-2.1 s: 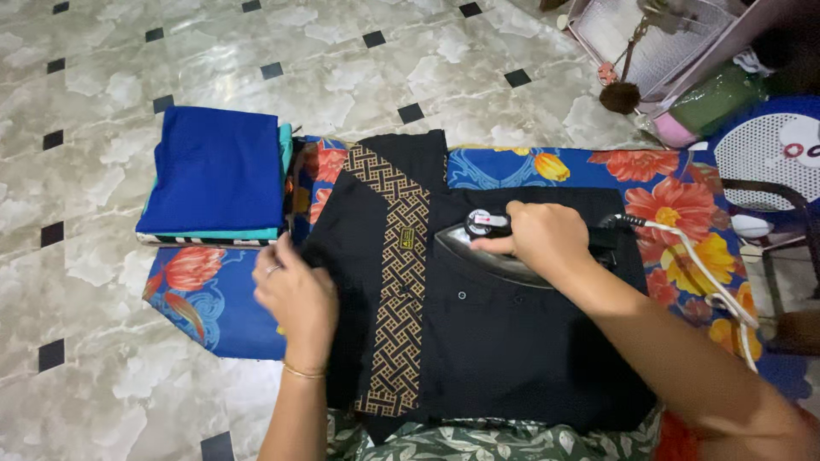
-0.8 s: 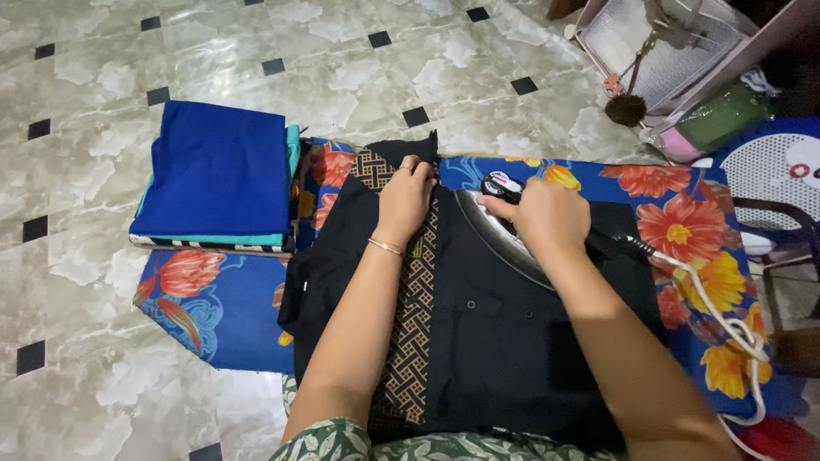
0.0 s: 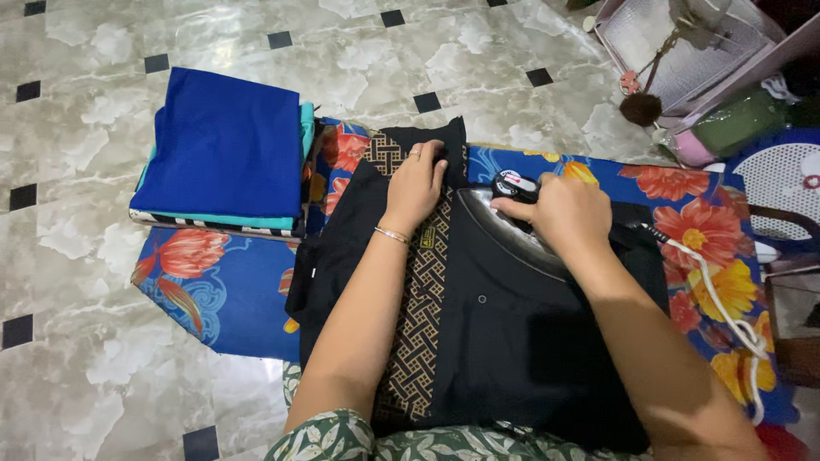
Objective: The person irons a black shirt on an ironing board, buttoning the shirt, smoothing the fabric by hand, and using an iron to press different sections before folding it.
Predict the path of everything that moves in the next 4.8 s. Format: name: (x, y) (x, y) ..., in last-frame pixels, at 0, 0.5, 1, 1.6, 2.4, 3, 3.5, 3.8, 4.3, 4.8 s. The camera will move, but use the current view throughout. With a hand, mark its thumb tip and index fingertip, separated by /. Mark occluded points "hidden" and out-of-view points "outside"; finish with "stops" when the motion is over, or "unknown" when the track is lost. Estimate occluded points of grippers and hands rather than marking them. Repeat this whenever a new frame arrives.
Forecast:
black and silver corded iron: (534, 230) (543, 271) (527, 270) (479, 237) (476, 238) (491, 237) (570, 262) (553, 226) (621, 218) (560, 221)
left hand: (444, 162)/(441, 147) (441, 161)/(439, 142) (423, 151)/(427, 138) (372, 124)/(402, 121) (364, 122)/(394, 120) (368, 125)/(394, 123) (372, 129)/(392, 126) stops
right hand: (493, 211)/(547, 200) (505, 288)/(547, 255) (486, 294)/(528, 260) (430, 226)/(483, 211) (429, 232)/(483, 211) (441, 225)/(495, 210) (523, 255)/(577, 240) (506, 213)/(562, 197) (580, 212)/(629, 188) (521, 224)/(566, 200)

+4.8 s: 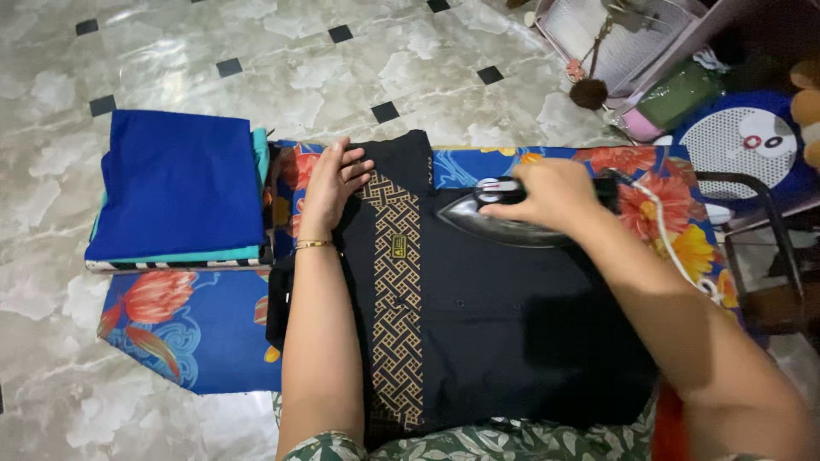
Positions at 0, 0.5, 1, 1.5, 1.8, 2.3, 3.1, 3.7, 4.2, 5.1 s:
black and silver corded iron: (525, 210) (573, 264) (520, 266) (578, 258) (566, 258) (552, 261) (554, 270) (478, 260) (411, 246) (380, 255)
left hand: (336, 146)/(350, 139) (336, 149)/(346, 141) (337, 149)/(344, 142) (335, 151)/(342, 142) (359, 152)/(359, 138) (566, 260)/(559, 213) (531, 256)/(542, 209) (309, 288)/(267, 270) (308, 289)/(272, 264) (310, 288)/(294, 273)
right hand: (489, 218)/(528, 190) (536, 290)/(562, 247) (476, 290)/(511, 251) (541, 280)/(574, 242) (523, 270)/(561, 238) (674, 294)/(719, 288) (590, 302)/(598, 256) (439, 256)/(478, 220) (372, 220)/(410, 189) (362, 249)/(344, 212)

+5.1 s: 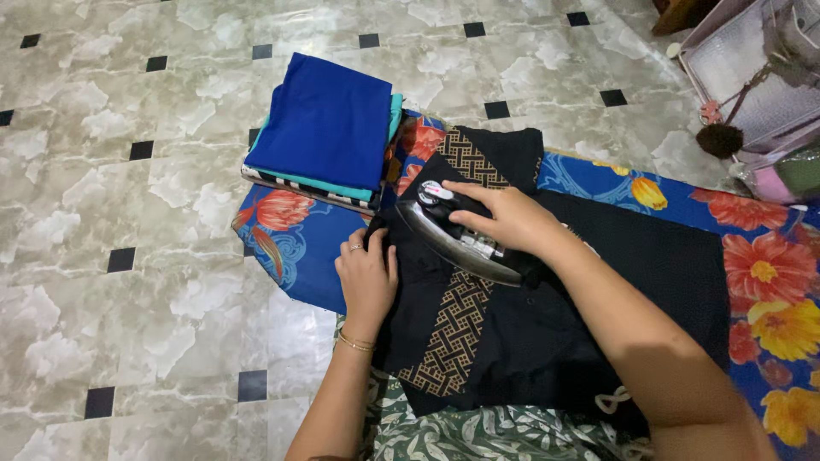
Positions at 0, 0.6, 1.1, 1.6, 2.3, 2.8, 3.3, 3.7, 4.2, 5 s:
black and silver corded iron: (466, 234) (466, 222) (469, 226) (473, 230) (507, 238) (483, 218) (584, 254) (642, 273) (627, 243) (721, 251)
left hand: (392, 247)/(382, 230) (392, 247)/(383, 230) (392, 247)/(381, 231) (393, 249)/(382, 233) (391, 251)/(380, 235) (392, 251)/(381, 235) (391, 251)/(380, 236) (397, 252)/(385, 233) (512, 295)/(495, 249) (507, 293)/(492, 248)
right hand: (453, 223)/(444, 187) (452, 200)/(453, 166) (453, 206)/(454, 170) (453, 208)/(452, 170) (488, 223)/(494, 188) (467, 199)/(478, 169) (568, 245)/(566, 207) (617, 273)/(652, 241) (581, 231)/(634, 221) (667, 231)/(730, 228)

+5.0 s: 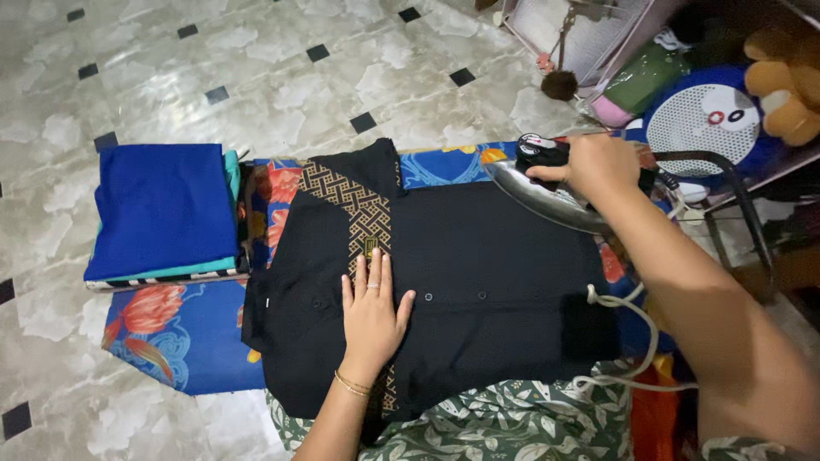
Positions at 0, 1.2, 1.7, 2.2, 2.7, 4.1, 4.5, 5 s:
black and silver corded iron: (566, 186) (713, 226) (722, 237) stops
black shirt with gold patterned band: (433, 288) (432, 283) (431, 285) (434, 284) (440, 291) (450, 240) (452, 245) (450, 249)
left hand: (412, 292)/(384, 256) (295, 231)/(274, 229) (294, 236)/(283, 249) (289, 237)/(289, 241) (273, 224)/(280, 227) (295, 336)/(284, 323) (331, 308)/(305, 285) (446, 316)/(427, 272)
right hand: (530, 181)/(580, 158) (690, 190)/(744, 204) (558, 231)/(595, 221) (555, 234)/(580, 205) (581, 219)/(568, 213) (610, 303)/(619, 293) (597, 305)/(618, 276) (530, 288)/(568, 253)

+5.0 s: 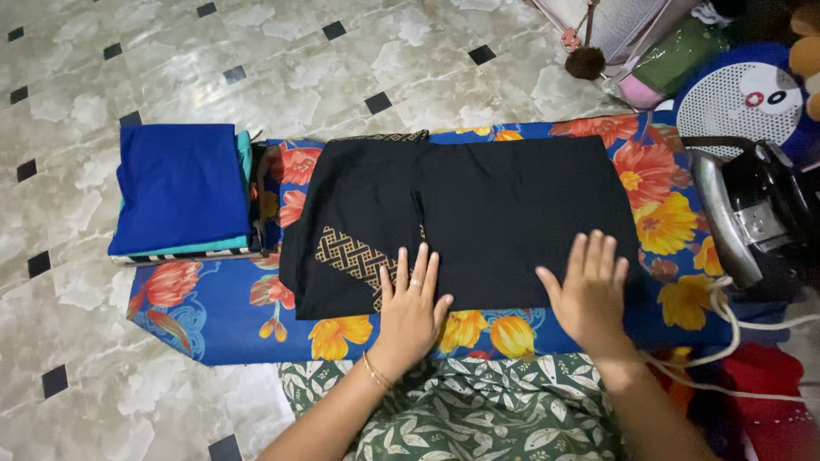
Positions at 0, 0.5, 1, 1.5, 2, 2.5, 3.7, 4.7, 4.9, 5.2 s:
black shirt with gold patterned band: (455, 227) (455, 227) (467, 237) (466, 231) (472, 254) (466, 254) (462, 258) (460, 251) stops
left hand: (451, 297)/(432, 253) (405, 296)/(371, 259) (352, 157)/(322, 159) (337, 130)/(325, 130) (327, 248)/(314, 235) (326, 224)/(321, 227) (350, 295)/(344, 285) (354, 216)/(325, 190) (335, 194)/(313, 189) (339, 190)/(314, 181)
right hand: (538, 271)/(579, 236) (568, 288)/(622, 257) (567, 171)/(590, 130) (581, 165)/(579, 146) (618, 230)/(615, 219) (528, 227)/(523, 212) (423, 292)/(415, 274) (547, 210)/(585, 179) (587, 197)/(621, 169) (603, 196)/(638, 162)

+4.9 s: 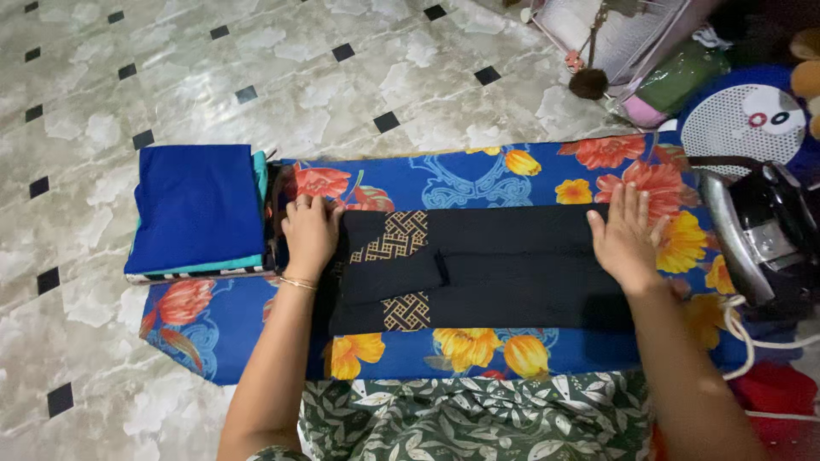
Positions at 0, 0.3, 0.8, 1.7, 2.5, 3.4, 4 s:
black and silver corded iron: (758, 237) (758, 237) (749, 223) (575, 282) (562, 283) (587, 279) (602, 266)
left hand: (341, 211)/(320, 207) (346, 208)/(321, 199) (555, 282)/(539, 232) (507, 246)/(492, 213) (499, 247)/(483, 215) stops
right hand: (590, 215)/(623, 187) (606, 213)/(640, 180) (747, 193)/(777, 200) (567, 250)/(582, 206) (560, 252)/(586, 219) (617, 255)/(619, 228) (629, 237)/(638, 208)

